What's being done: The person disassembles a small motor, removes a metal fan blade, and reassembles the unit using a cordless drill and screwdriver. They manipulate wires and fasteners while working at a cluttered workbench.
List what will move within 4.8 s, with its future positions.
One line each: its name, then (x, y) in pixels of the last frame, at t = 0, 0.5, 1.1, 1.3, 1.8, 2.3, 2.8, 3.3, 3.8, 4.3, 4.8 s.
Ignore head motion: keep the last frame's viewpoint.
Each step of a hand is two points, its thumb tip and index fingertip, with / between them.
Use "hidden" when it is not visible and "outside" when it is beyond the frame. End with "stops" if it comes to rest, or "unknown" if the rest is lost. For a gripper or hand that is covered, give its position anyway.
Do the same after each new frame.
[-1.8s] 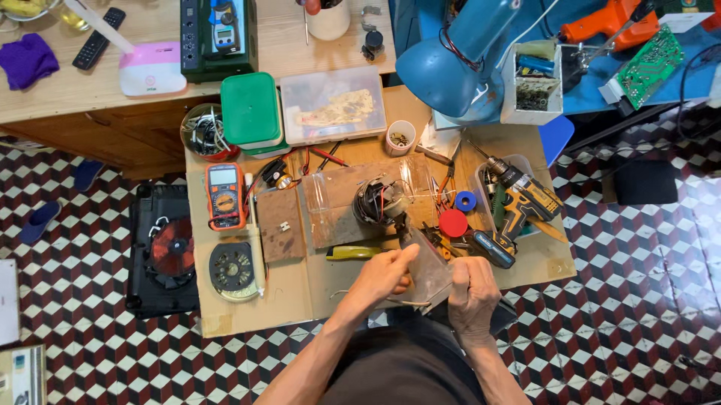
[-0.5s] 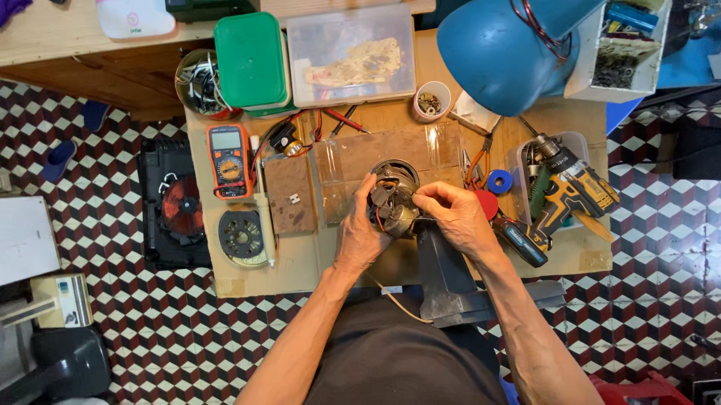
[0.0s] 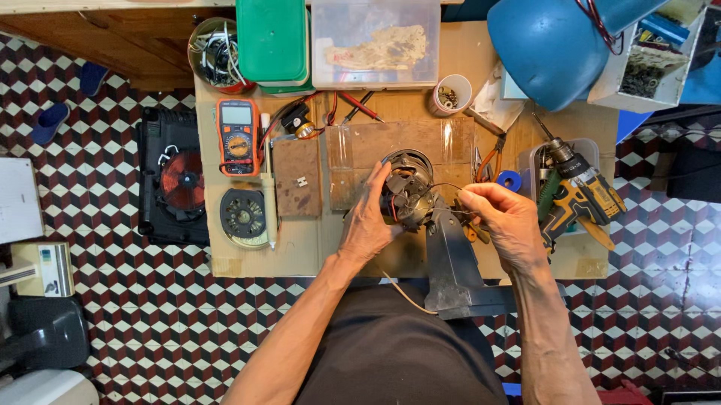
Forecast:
fan motor with grey stand: (446, 242) (440, 239) (436, 234) (437, 235) (431, 233) (434, 237) (436, 237) (440, 235) (439, 233) (433, 231) (433, 225)
left hand: (410, 221)/(385, 163) (393, 222)/(387, 204) (386, 204)/(393, 201) (383, 203)/(391, 200) (386, 205)/(393, 197) (388, 197)/(386, 187) (384, 196)/(387, 198) (378, 191)/(386, 197) (377, 197)/(390, 207) (406, 255)/(412, 258) (431, 246)/(440, 253)
right hand: (466, 197)/(462, 194) (467, 203)/(464, 198) (471, 184)/(472, 182) (469, 173)/(470, 171) (435, 200)/(439, 192) (451, 203)/(456, 195) (468, 204)/(468, 202) (470, 206)/(467, 204) (472, 200)/(469, 195) (467, 199)/(463, 191) (460, 205)/(455, 199)

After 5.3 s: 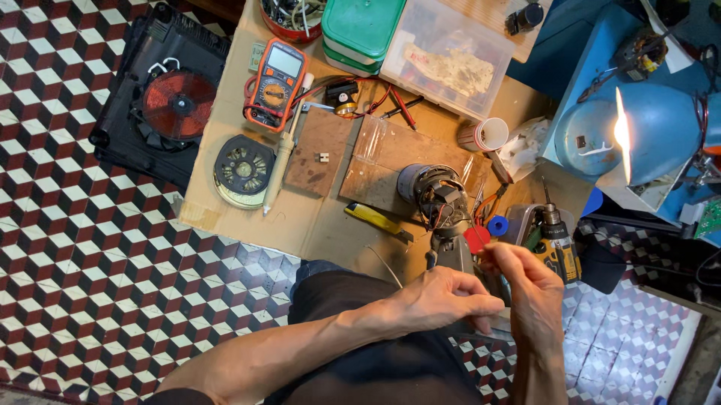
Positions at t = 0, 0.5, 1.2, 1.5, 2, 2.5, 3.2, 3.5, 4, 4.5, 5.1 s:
fan motor with grey stand: (453, 250) (488, 284) (519, 298) (515, 298) (500, 298) (497, 297) (475, 283) (478, 282) (478, 280) (490, 281) (491, 282)
left hand: (496, 301)/(491, 316) (448, 248)/(439, 233) (471, 261)/(471, 251) (471, 249)/(471, 239) (483, 248)/(486, 237) (456, 234)/(454, 220) (434, 241)/(426, 216) (442, 239)/(438, 232) (440, 235)/(438, 237) stops
right hand: (505, 251)/(491, 249) (568, 294)/(559, 292) (547, 275)/(548, 279) (532, 269)/(521, 266) (500, 266)/(490, 261) (493, 248)/(494, 237) (484, 242)/(480, 238) (488, 241)/(487, 228) (491, 239)/(491, 226) (515, 244)/(514, 238) (502, 256)/(506, 246)

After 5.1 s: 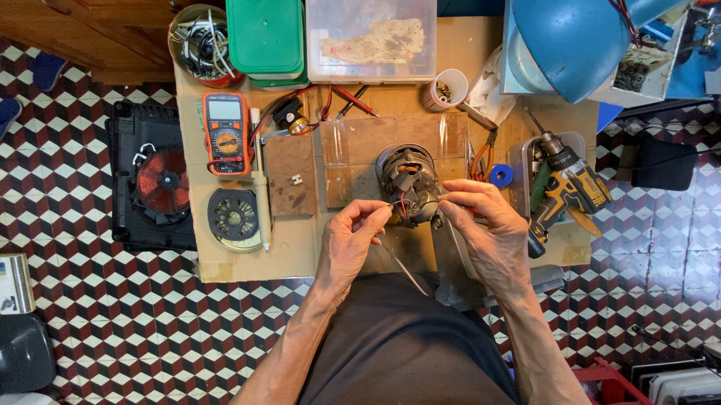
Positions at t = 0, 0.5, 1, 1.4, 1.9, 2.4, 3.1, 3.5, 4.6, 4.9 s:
fan motor with grey stand: (447, 240) (447, 222) (450, 222) (444, 227) (444, 228) (446, 224) (441, 218) (440, 220) (447, 234) (460, 238)
left hand: (386, 213)/(391, 212) (397, 235)/(389, 201) (405, 217)/(404, 206) (405, 220)/(400, 210) (405, 219)/(401, 208) (405, 218)/(401, 209) (399, 207)/(393, 199) (399, 205)/(393, 197) (405, 217)/(398, 195) (384, 235)/(377, 195)
right hand: (443, 210)/(444, 198) (424, 255)/(424, 237) (430, 252)/(430, 235) (427, 235)/(437, 210) (427, 233)/(434, 209) (421, 231)/(436, 203) (422, 222)/(436, 199) (429, 216)/(438, 200) (484, 211)/(467, 223) (519, 220)/(524, 194)

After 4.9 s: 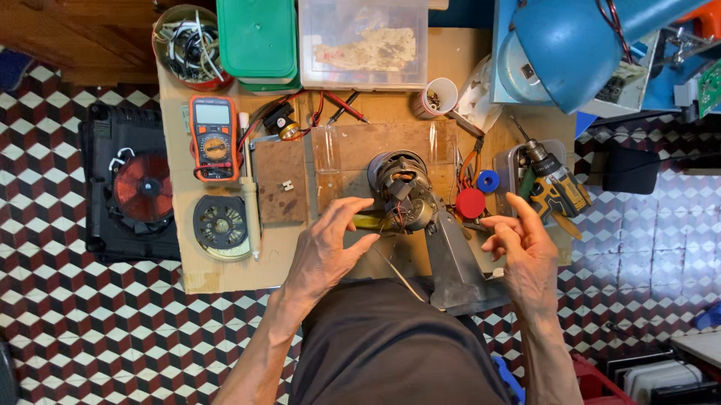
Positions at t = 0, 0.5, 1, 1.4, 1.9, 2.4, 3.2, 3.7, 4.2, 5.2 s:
fan motor with grey stand: (447, 242) (453, 241) (457, 247) (463, 239) (467, 245) (455, 246) (443, 245) (446, 245) (441, 243) (437, 246)
yellow and black cordless drill: (557, 189) (557, 189) (557, 189) (557, 189) (549, 190) (585, 194) (606, 283) (578, 270) (574, 260) (561, 259)
left hand: (375, 241)/(367, 201) (392, 228)/(392, 210) (415, 242)/(408, 201) (420, 234)/(407, 191) (374, 196)/(370, 185) (396, 202)/(369, 178) (395, 209)/(387, 183) (399, 199)/(396, 179) (380, 211)/(381, 198) (390, 211)/(387, 199)
right hand: (504, 223)/(507, 198) (489, 233)/(486, 214) (479, 231)/(468, 221) (432, 226)/(422, 223) (523, 208)/(531, 224) (551, 214)/(562, 210) (573, 292)/(578, 256) (534, 281)/(552, 251) (530, 275)/(548, 241) (524, 277)/(543, 253)

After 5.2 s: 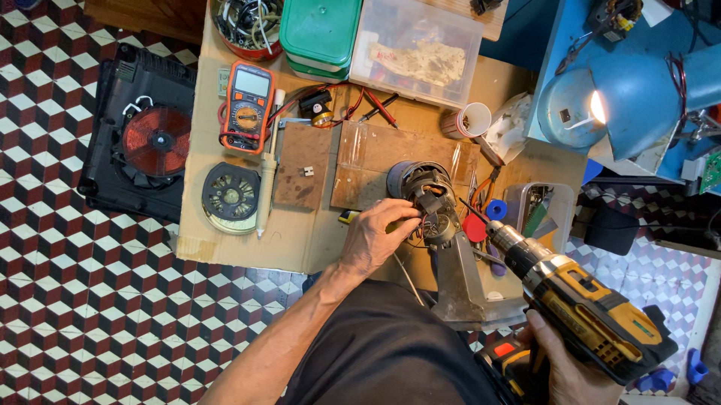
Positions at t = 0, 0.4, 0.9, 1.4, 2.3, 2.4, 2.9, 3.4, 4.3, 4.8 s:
fan motor with grey stand: (454, 268) (466, 268) (472, 276) (471, 275) (476, 250) (476, 248) (490, 248) (491, 243) (503, 241) (504, 237)
yellow and black cordless drill: (575, 306) (569, 324) (548, 327) (529, 317) (488, 324) (494, 324) (498, 312) (508, 300) (510, 293) (515, 297)
left hand: (417, 223)/(415, 212) (410, 207)/(406, 189) (443, 218)/(421, 172) (444, 220)/(428, 175) (449, 225)/(437, 170) (450, 223)/(439, 169) (454, 222)/(438, 169) (453, 229)/(431, 169) (455, 234)/(430, 167) (457, 233)/(431, 167)
right hand: (534, 316)/(556, 297) (523, 335)/(548, 311) (527, 348)/(523, 320) (546, 346)/(510, 313) (484, 354)/(511, 285) (491, 347)/(513, 283) (500, 326)/(510, 276) (510, 320)/(519, 253) (491, 317)/(516, 250) (484, 317)/(508, 274)

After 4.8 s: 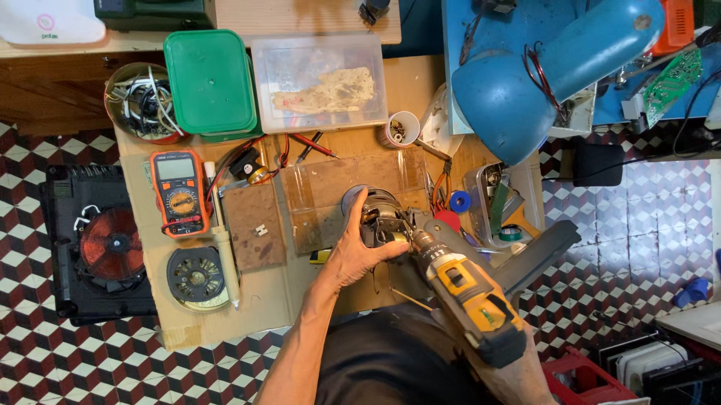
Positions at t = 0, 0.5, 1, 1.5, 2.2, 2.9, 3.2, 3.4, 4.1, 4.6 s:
fan motor with grey stand: (447, 240) (464, 241) (464, 239) (439, 239) (445, 240) (445, 237) (443, 238) (451, 244) (474, 227) (469, 234)
yellow and black cordless drill: (471, 301) (478, 302) (663, 372) (567, 274) (548, 237) (550, 252) stops
purple-handled screwdriver: (471, 240) hidden hidden hidden hidden hidden (510, 264) (521, 290) (548, 254) (632, 390)
left hand: (403, 249)/(363, 187) (407, 239)/(361, 182) (411, 231)/(369, 181) (394, 234)/(352, 196) (403, 236)/(352, 196) (395, 229)/(353, 195) (392, 232)/(349, 195) (394, 235)/(349, 187) (419, 258)/(371, 189) (418, 254)/(364, 189)
right hand: (453, 324)/(466, 272) (446, 335)/(451, 310) (620, 346)/(630, 335) (523, 263)/(515, 253) (469, 242)/(471, 239) (475, 242)/(479, 229) (489, 259)/(489, 259) (504, 272)/(492, 274) (535, 248)/(524, 242) (579, 365)/(566, 335)

